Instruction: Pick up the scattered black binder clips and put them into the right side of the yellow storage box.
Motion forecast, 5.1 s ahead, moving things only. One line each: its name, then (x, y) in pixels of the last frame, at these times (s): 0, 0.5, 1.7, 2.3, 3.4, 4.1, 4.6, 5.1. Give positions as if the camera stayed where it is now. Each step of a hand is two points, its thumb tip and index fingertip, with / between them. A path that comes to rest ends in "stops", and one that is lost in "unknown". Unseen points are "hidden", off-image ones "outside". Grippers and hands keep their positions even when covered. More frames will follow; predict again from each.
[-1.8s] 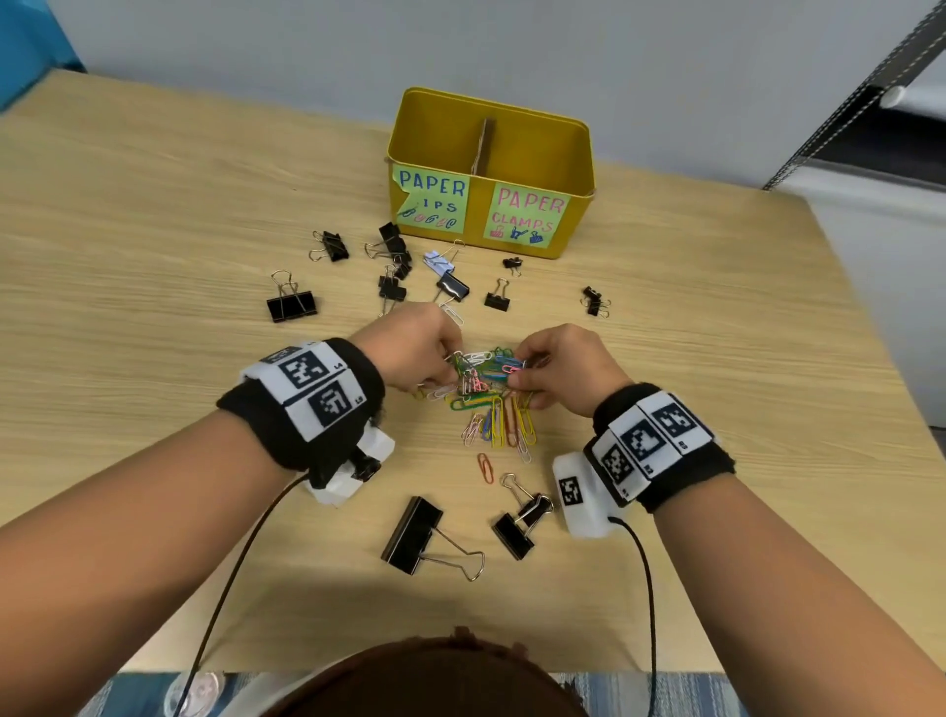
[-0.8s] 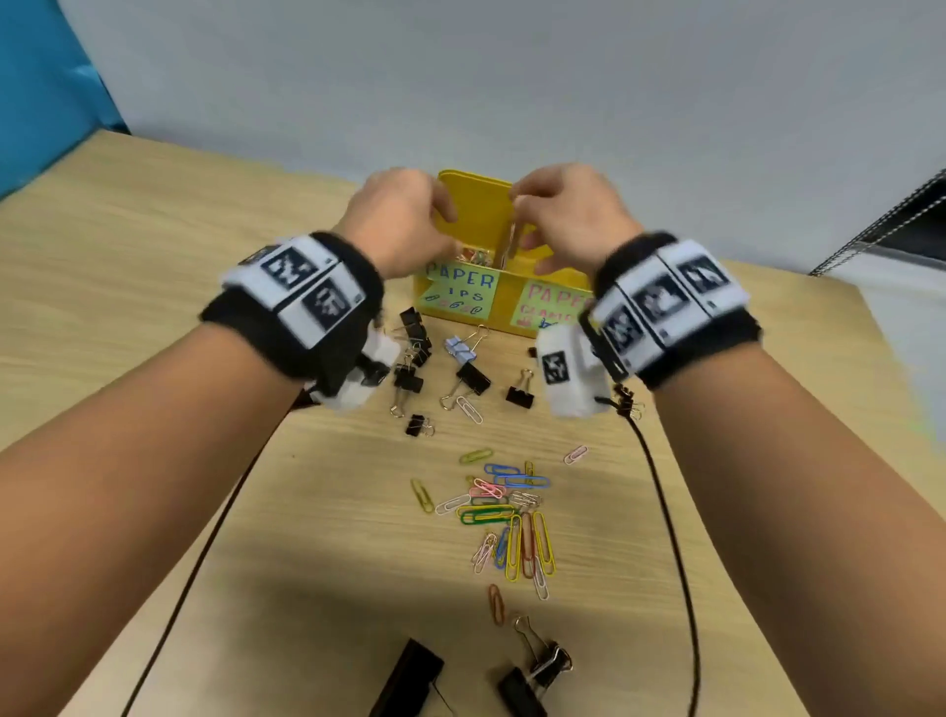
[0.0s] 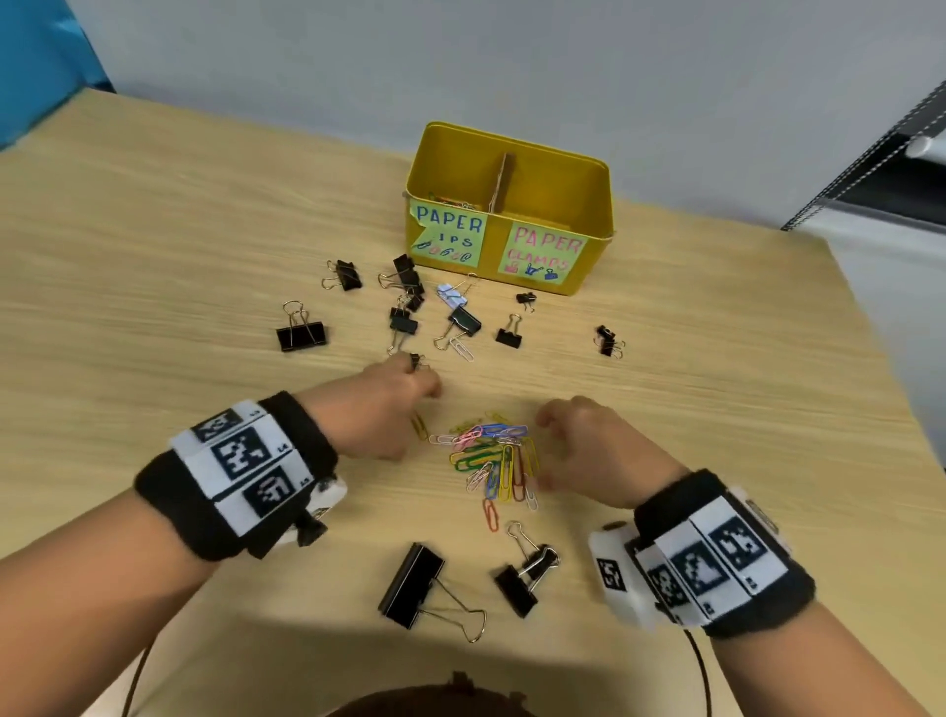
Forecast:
bunch of colored paper clips: (492, 454) (488, 448) (477, 199) (450, 196) hidden hidden hidden hidden
small bunch of blue and pale paper clips: hidden hidden (493, 418) (493, 418) (483, 429) (472, 442) (478, 448) (494, 418)
yellow-green paper clip: (420, 427) hidden (441, 438) (441, 438) (452, 439) (413, 393) stops
left hand: (404, 441)/(447, 391) (493, 510)/(470, 411) (450, 200)/(449, 168) (449, 259)/(458, 248) (448, 454)/(447, 429) (455, 334)/(481, 334) (439, 356)/(444, 361) (394, 384)/(413, 372)
right hand: (533, 475)/(531, 423) (491, 505)/(506, 399) (498, 221)/(495, 205) (504, 201)/(468, 187) (483, 434)/(485, 401) (480, 439)/(461, 415) (479, 444)/(480, 435) (502, 433)/(494, 402)

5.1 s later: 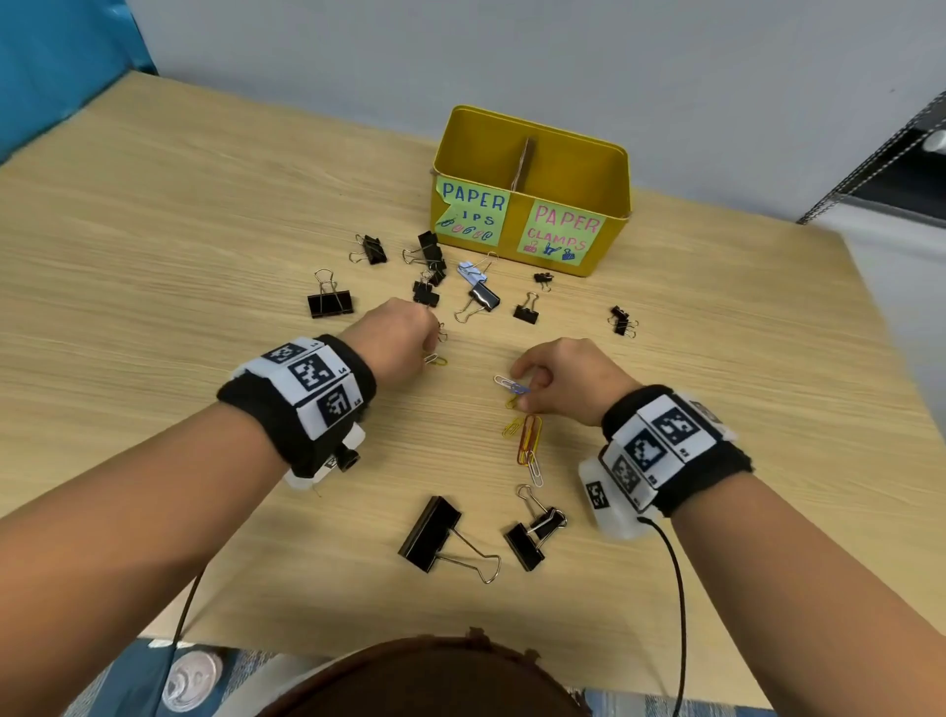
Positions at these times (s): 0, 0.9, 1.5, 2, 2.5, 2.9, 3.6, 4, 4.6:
small bunch of blue and pale paper clips: (511, 386) (504, 398) (482, 117) hidden hidden hidden hidden hidden hidden
orange paper clip: (525, 439) (525, 439) (525, 439) (525, 439) (487, 442) (493, 413) (470, 405) (470, 371) hidden
small bunch of yellow and white paper clips: (534, 445) (534, 445) (534, 445) (534, 445) (534, 445) (503, 429) (486, 440) (490, 417) (488, 122)
left hand: (417, 352)/(435, 342) (424, 360)/(429, 362) (472, 135)/(474, 138) (548, 423)/(508, 405) (501, 429)/(498, 418) (489, 412)/(489, 407) (468, 407)/(472, 400) (468, 370)/(473, 362) (484, 135)/(476, 142)
right hand: (518, 401)/(511, 372) (511, 396)/(498, 389) (502, 109)/(490, 114) (552, 399)/(532, 383) (534, 424)/(529, 415) (512, 430)/(513, 425) (504, 437)/(495, 431) (499, 417)/(496, 420) (491, 137)/(493, 152)

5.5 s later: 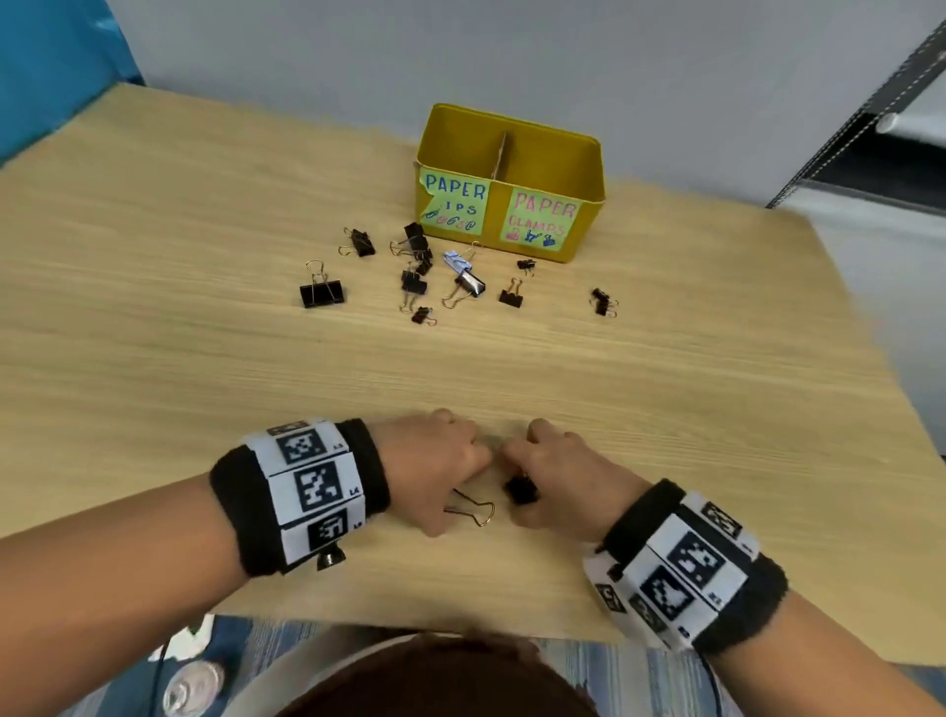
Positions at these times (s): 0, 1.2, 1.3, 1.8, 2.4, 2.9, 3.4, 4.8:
small black binder clip: (602, 302) (601, 299) (587, 308) (546, 297) hidden hidden hidden hidden
large black binder clip: (322, 293) (322, 293) (322, 293) (322, 293) hidden hidden hidden (482, 172)
black binder clip with silver handles: (470, 282) hidden hidden (484, 264) hidden hidden hidden hidden
small black binder clip: (510, 297) (510, 297) (510, 297) (510, 297) (510, 297) (507, 299) (443, 292) (596, 109)
left hand: (450, 517)/(472, 471) (515, 301)/(523, 244) (506, 313)/(507, 258) (498, 277)/(496, 268) (518, 173)/(516, 120) (351, 318)/(370, 239) (372, 299)/(420, 241) (481, 200)/(488, 172)
right hand: (505, 508)/(497, 462) (582, 311)/(592, 290) (583, 313)/(576, 303) (551, 304)/(533, 295) (553, 157)/(551, 129) (504, 314)/(505, 281) (443, 301)/(436, 289) (567, 146)/(557, 111)

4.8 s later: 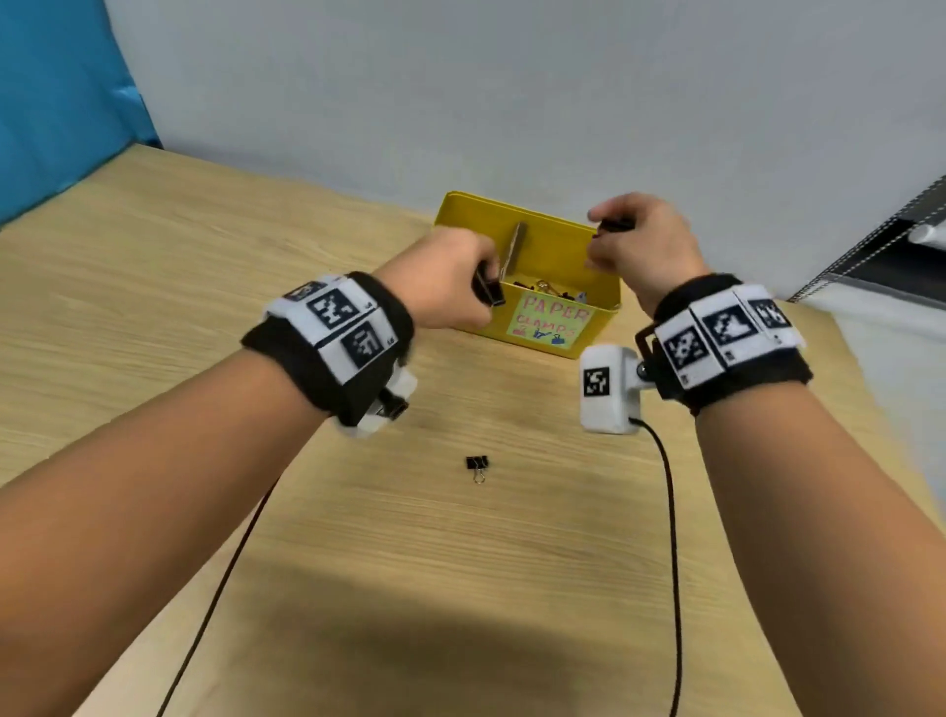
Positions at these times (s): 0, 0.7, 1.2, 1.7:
black binder clip: (351, 330) (351, 330) (371, 349) (391, 369)
black binder clip: (400, 330) (400, 330) (403, 339) (487, 366)
tiny black binder clip: (476, 464) (476, 467) (481, 434) (485, 403)
left hand: (486, 310)/(496, 280) (356, 315)/(368, 270) (395, 358)/(372, 320) (408, 389)/(408, 355)
right hand: (582, 255)/(573, 221) (459, 452)/(449, 438) (418, 348)/(378, 298) (480, 385)/(467, 371)

